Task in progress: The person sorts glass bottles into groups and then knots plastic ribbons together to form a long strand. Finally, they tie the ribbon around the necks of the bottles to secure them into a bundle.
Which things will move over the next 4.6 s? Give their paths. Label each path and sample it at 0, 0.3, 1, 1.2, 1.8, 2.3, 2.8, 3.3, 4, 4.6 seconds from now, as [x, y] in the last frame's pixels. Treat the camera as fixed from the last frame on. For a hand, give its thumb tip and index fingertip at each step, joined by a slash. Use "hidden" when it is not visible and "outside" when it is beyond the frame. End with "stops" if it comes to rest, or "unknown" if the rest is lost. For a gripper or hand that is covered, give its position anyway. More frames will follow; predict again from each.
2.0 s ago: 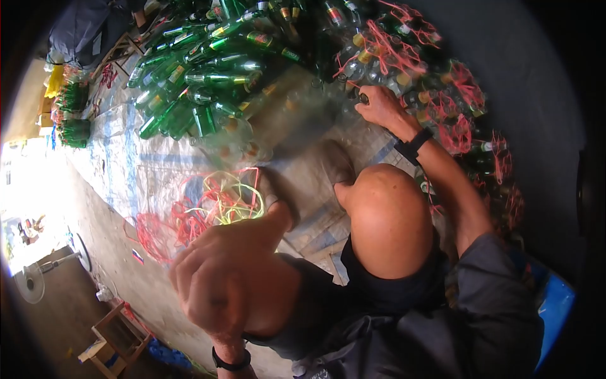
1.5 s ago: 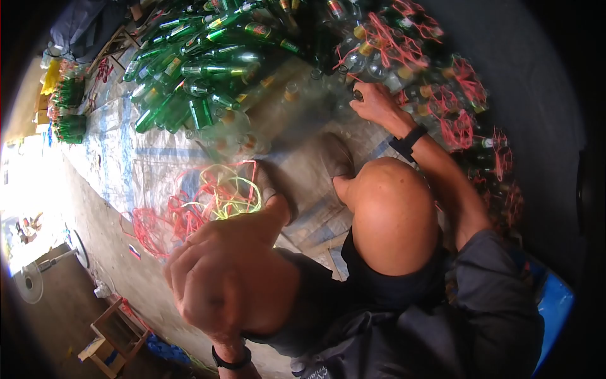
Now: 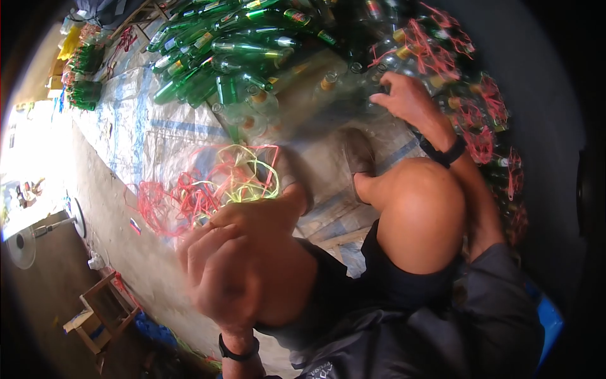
clear bottle with gold neck label: [273, 128] [273, 128] [313, 118] [338, 119] [349, 110] [349, 112] [358, 103] stops
clear bottle with gold neck label: [247, 123] [247, 123] [247, 123] [247, 123] [247, 123] [247, 123] [247, 123] [244, 120] [308, 118] [326, 117]
right hand: [379, 94]/[387, 77] [293, 120]/[288, 101] [321, 117]/[319, 106] [345, 109]/[344, 97] [355, 99]/[358, 91] [359, 99]/[366, 90] [313, 92]/[320, 81] [243, 131]/[231, 118] [309, 116]/[305, 101] [333, 109]/[331, 98]

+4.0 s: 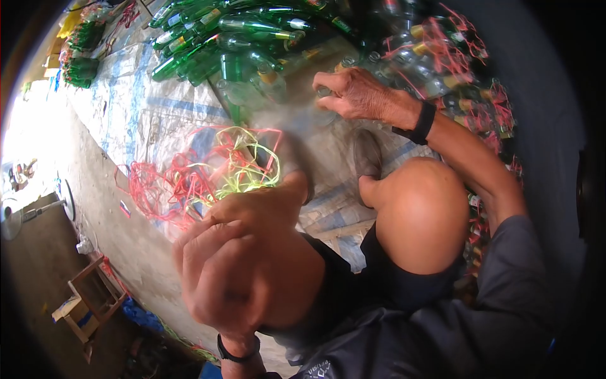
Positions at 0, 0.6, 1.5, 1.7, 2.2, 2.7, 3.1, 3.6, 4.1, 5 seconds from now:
clear bottle with gold neck label: [321, 102] [337, 104] [343, 100] stops
clear bottle with gold neck label: [271, 82] [271, 82] [271, 82] [267, 79] [283, 100] [380, 129] [397, 126] [396, 122] stops
left hand: [258, 263]/[245, 238] [266, 256]/[254, 232] [267, 262]/[250, 239] [266, 263]/[249, 239] [259, 265]/[242, 240] [281, 265]/[261, 241] [279, 258]/[268, 233] [270, 258]/[260, 235] [275, 273]/[263, 248] [229, 94]/[216, 77]
right hand: [325, 99]/[322, 84] [347, 96]/[347, 84] [285, 73]/[282, 52] [264, 77]/[262, 62] [299, 105]/[298, 91] [393, 130]/[396, 116] [412, 125]/[416, 114] [409, 121]/[414, 111] [407, 119]/[412, 108] [428, 160]/[432, 144]

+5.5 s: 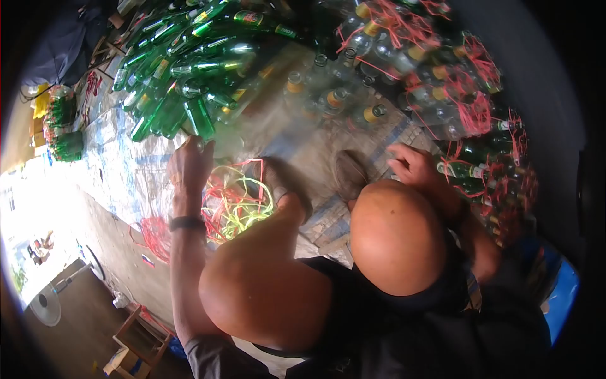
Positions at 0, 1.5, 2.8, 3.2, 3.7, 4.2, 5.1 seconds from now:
clear glass bottle: [217, 144] [341, 144] [338, 121] stops
left hand: [211, 141]/[201, 140] [304, 215]/[293, 210] [289, 190]/[283, 188] [291, 190]/[284, 189] [290, 192]/[285, 190] stops
right hand: [391, 157]/[391, 145] [340, 149]/[338, 128] [344, 130]/[344, 105] [362, 62]/[360, 52] [301, 3]/[307, 3] [287, 14]/[293, 12] [287, 25]/[283, 26]

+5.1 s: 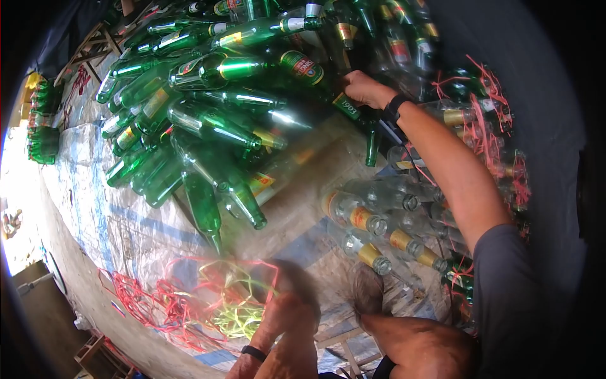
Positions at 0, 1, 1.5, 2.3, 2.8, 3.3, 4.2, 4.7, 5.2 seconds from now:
clear bottle with gold foil and red label: [333, 55] [336, 56] [337, 56] [336, 55] [331, 57] [329, 56] [334, 42] [326, 38] [355, 44]
right hand: [343, 91]/[337, 89] [346, 85]/[347, 77] [346, 82]/[340, 81] [345, 81]/[338, 81] [338, 88]/[338, 91] [352, 90]/[363, 95] [373, 59]/[377, 65] [376, 47]/[374, 52] [404, 31]/[399, 40]

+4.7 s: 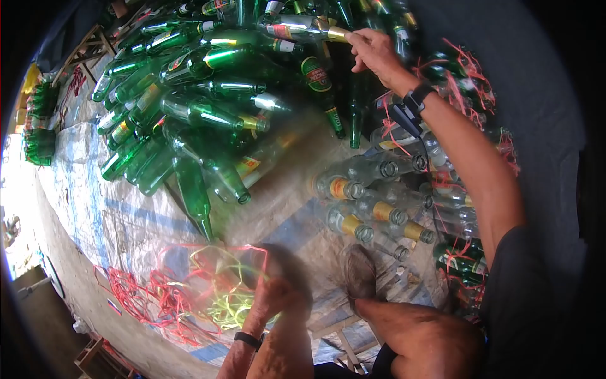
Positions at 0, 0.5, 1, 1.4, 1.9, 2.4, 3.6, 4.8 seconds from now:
clear bottle with gold foil and red label: [303, 28] [327, 31] [365, 41] [440, 178] [365, 294] [353, 260] [350, 252] [350, 252]
clear bottle with orange labels: [263, 157] [263, 157] [263, 157] [263, 157] [263, 157] [263, 157] [263, 157] [235, 227]
left hand: [297, 293]/[290, 286] [295, 291]/[289, 288] [292, 287]/[287, 284] [293, 285]/[289, 283] [293, 290]/[289, 287] [294, 290]/[288, 288] [269, 246]/[258, 233] [255, 284]/[241, 274]
right hand: [348, 32]/[349, 38] [370, 14]/[368, 23] [438, 37]/[429, 38] [507, 300]/[492, 275] [417, 315]/[418, 304] [376, 288]/[382, 281] [370, 290]/[369, 250] [440, 288]/[446, 277]

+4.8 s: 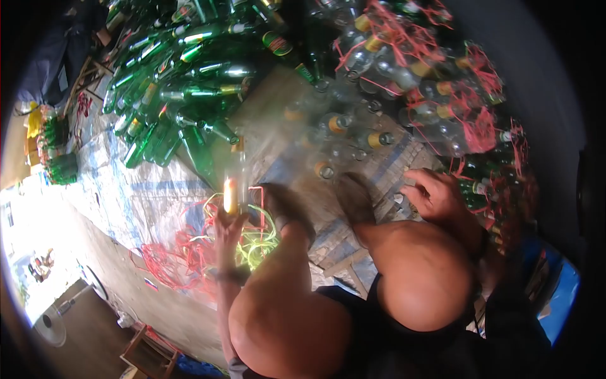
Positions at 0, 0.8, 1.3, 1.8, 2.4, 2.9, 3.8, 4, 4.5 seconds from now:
clear bottle with orange labels: [234, 173] [246, 206] [465, 226] [463, 164] [441, 154] [438, 158] hidden hidden hidden
yellow-green plastic ribbon: [252, 239] [252, 239] [252, 239] [252, 239] [252, 239] [252, 239] [252, 239] [248, 265] [240, 259]
left hand: [247, 210]/[239, 206] [254, 292]/[216, 259] [249, 301]/[192, 247] outside/[289, 349] outside/[302, 347] outside/[290, 349] [250, 252]/[242, 243] [248, 241]/[241, 233] [286, 221]/[272, 219]
right hand: [406, 186]/[410, 173] [404, 192]/[363, 135] unknown

